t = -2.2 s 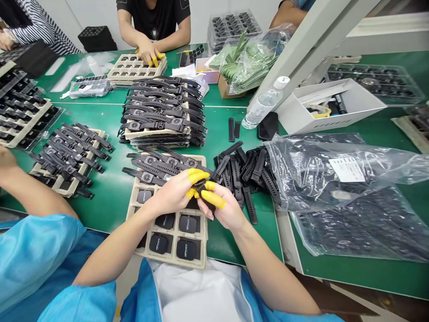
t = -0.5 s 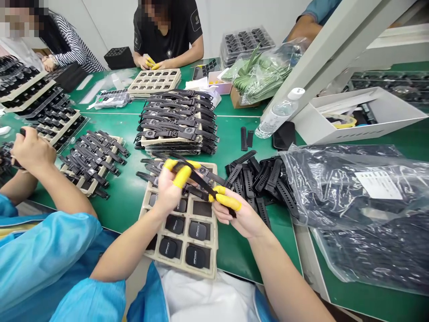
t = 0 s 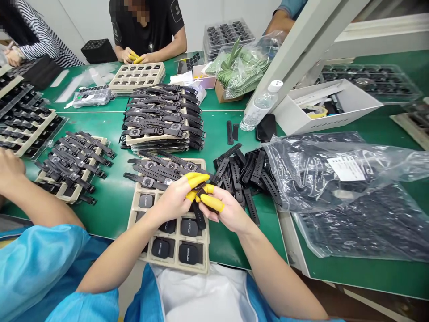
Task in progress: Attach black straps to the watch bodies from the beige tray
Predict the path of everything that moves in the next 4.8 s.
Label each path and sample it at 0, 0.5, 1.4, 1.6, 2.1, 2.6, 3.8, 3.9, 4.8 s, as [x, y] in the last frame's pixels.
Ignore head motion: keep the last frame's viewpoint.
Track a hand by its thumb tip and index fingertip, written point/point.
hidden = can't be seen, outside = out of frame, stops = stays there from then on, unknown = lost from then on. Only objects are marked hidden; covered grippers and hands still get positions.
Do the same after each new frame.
black watch body: [200, 188] [199, 185] [202, 183] [193, 183] [193, 203] stops
black watch body: [172, 203] [172, 203] [172, 203] [172, 203] [172, 203] hidden [205, 188] stops
black watch straps: [200, 213] [203, 210] [210, 186] [213, 188] [207, 207] [211, 211] stops
black watch straps: hidden hidden hidden hidden hidden [260, 177] [219, 206] [218, 205] [219, 202]
left hand: [193, 191]/[209, 178] [192, 189]/[208, 177] [195, 192]/[207, 171] [174, 182]/[184, 174] [168, 192]/[176, 196] [163, 206]/[163, 205] [200, 190]/[217, 180] [201, 189]/[216, 180] [203, 190]/[214, 180]
right hand: [201, 194]/[200, 199] [204, 190]/[204, 194] [205, 191]/[206, 190] [212, 192]/[209, 190] [216, 212]/[220, 211] [252, 180]/[254, 168] [210, 189]/[208, 197] [209, 189]/[207, 196] [212, 185]/[210, 194]

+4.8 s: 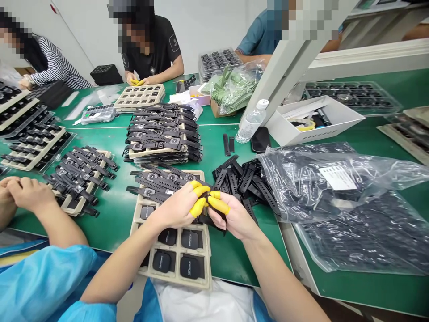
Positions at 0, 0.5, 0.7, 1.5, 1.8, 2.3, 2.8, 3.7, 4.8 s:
black watch body: [204, 196] [153, 164] [194, 190] [205, 199] [206, 196] [206, 200] [207, 200] [167, 214] [168, 213]
black watch straps: [217, 213] [186, 188] [208, 206] [209, 222] [209, 221] [211, 218] [212, 215] [183, 219] [185, 221]
left hand: [202, 202]/[212, 191] [168, 164]/[167, 159] [196, 187]/[201, 175] [194, 200]/[213, 188] [197, 200]/[214, 188] [203, 205]/[216, 192] [204, 206]/[214, 193] [148, 206]/[154, 208] [144, 215]/[142, 217]
right hand: [209, 196]/[209, 205] [210, 203]/[214, 210] [211, 199]/[211, 202] [208, 202]/[211, 210] [209, 199]/[211, 205] [209, 200]/[211, 207] [207, 199]/[210, 206] [190, 222]/[188, 221] [248, 173]/[248, 168]

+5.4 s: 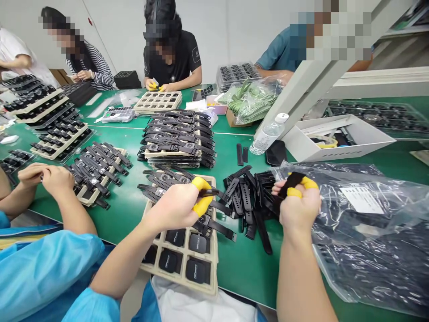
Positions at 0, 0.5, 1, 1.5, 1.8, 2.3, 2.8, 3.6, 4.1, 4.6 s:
black watch body: [206, 192] [216, 198] [216, 199] [219, 200] [218, 203] [204, 195] [187, 176] [216, 204] stops
black watch straps: [290, 183] [224, 219] [227, 218] [231, 217] [229, 222] [228, 217] [210, 197] [223, 225] stops
left hand: [203, 200]/[205, 194] [209, 203]/[225, 192] [210, 202]/[225, 195] [213, 207]/[224, 194] [212, 208]/[222, 199] [217, 199]/[214, 194] [199, 177]/[187, 175] [209, 206]/[227, 196] stops
right hand: [283, 186]/[284, 178] [220, 207]/[215, 211] [221, 204]/[217, 209] [224, 201]/[225, 209] [222, 203]/[222, 211] [221, 204]/[218, 215] [221, 205]/[223, 219] [218, 207]/[219, 215] [220, 204]/[220, 211] [219, 205]/[219, 211]

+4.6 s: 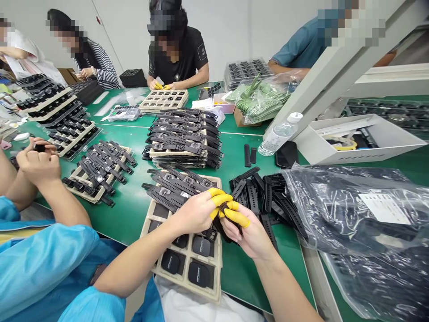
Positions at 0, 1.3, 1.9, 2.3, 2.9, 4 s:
black watch body: [222, 207] [224, 211] [224, 206] [225, 208] [229, 203] [161, 207]
left hand: [214, 208]/[232, 199] [222, 214]/[231, 205] [221, 214]/[233, 203] [222, 214]/[233, 203] [219, 208]/[237, 192] [151, 202]/[151, 207]
right hand: [225, 208]/[225, 214] [227, 206]/[228, 215] [229, 208]/[230, 216] [229, 207]/[229, 215] [235, 209]/[232, 211] [258, 187]/[265, 180]

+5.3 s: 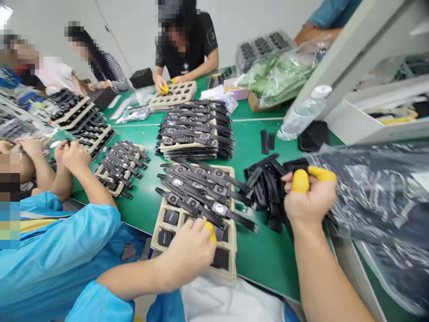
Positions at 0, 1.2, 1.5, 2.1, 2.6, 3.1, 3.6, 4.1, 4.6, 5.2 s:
black watch body: [218, 233] [221, 230] [230, 179] [236, 188] [240, 189] [237, 192] [235, 193] [236, 194] [232, 187] [229, 189]
black watch straps: [296, 167] [281, 190] [256, 196] [249, 204] [254, 206] [251, 208] [249, 208] [249, 210] [251, 203] [246, 203]
left hand: [208, 249]/[203, 249] [210, 231]/[209, 235] [228, 188]/[231, 178] [227, 192]/[246, 181] [236, 198]/[249, 180] [233, 200]/[240, 190] [231, 200]/[237, 193] [232, 200]/[240, 190] [231, 191]/[240, 184] [226, 192]/[236, 183]
right hand: [292, 172]/[300, 173] [288, 174]/[273, 183] [256, 182]/[248, 189] [243, 195]/[237, 198] [245, 191]/[244, 199] [240, 192]/[242, 201] [238, 193]/[241, 201] [240, 193]/[241, 200] [245, 191]/[241, 195] [241, 196]/[236, 200]

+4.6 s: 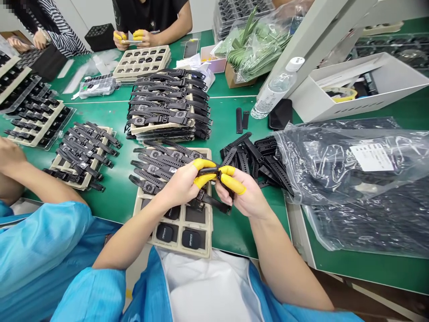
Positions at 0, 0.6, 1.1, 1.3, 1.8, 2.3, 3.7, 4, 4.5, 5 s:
black watch straps: [227, 186] [223, 187] [225, 192] [225, 190] [224, 193] [229, 193] [222, 194] stops
left hand: [208, 175]/[216, 167] [203, 176]/[213, 166] [199, 178]/[220, 167] [204, 179]/[223, 164] [207, 182]/[218, 173] [208, 178]/[214, 170] [201, 181]/[222, 166] [202, 178]/[219, 165] [203, 180]/[219, 168] [210, 184]/[225, 166]
right hand: [221, 175]/[218, 178] [218, 181]/[213, 184] [219, 179]/[214, 183] [221, 177]/[219, 181] [215, 177]/[216, 183] [220, 175]/[213, 181] [211, 181]/[212, 188] [213, 177]/[214, 184] [214, 179]/[215, 186] [217, 177]/[218, 182]

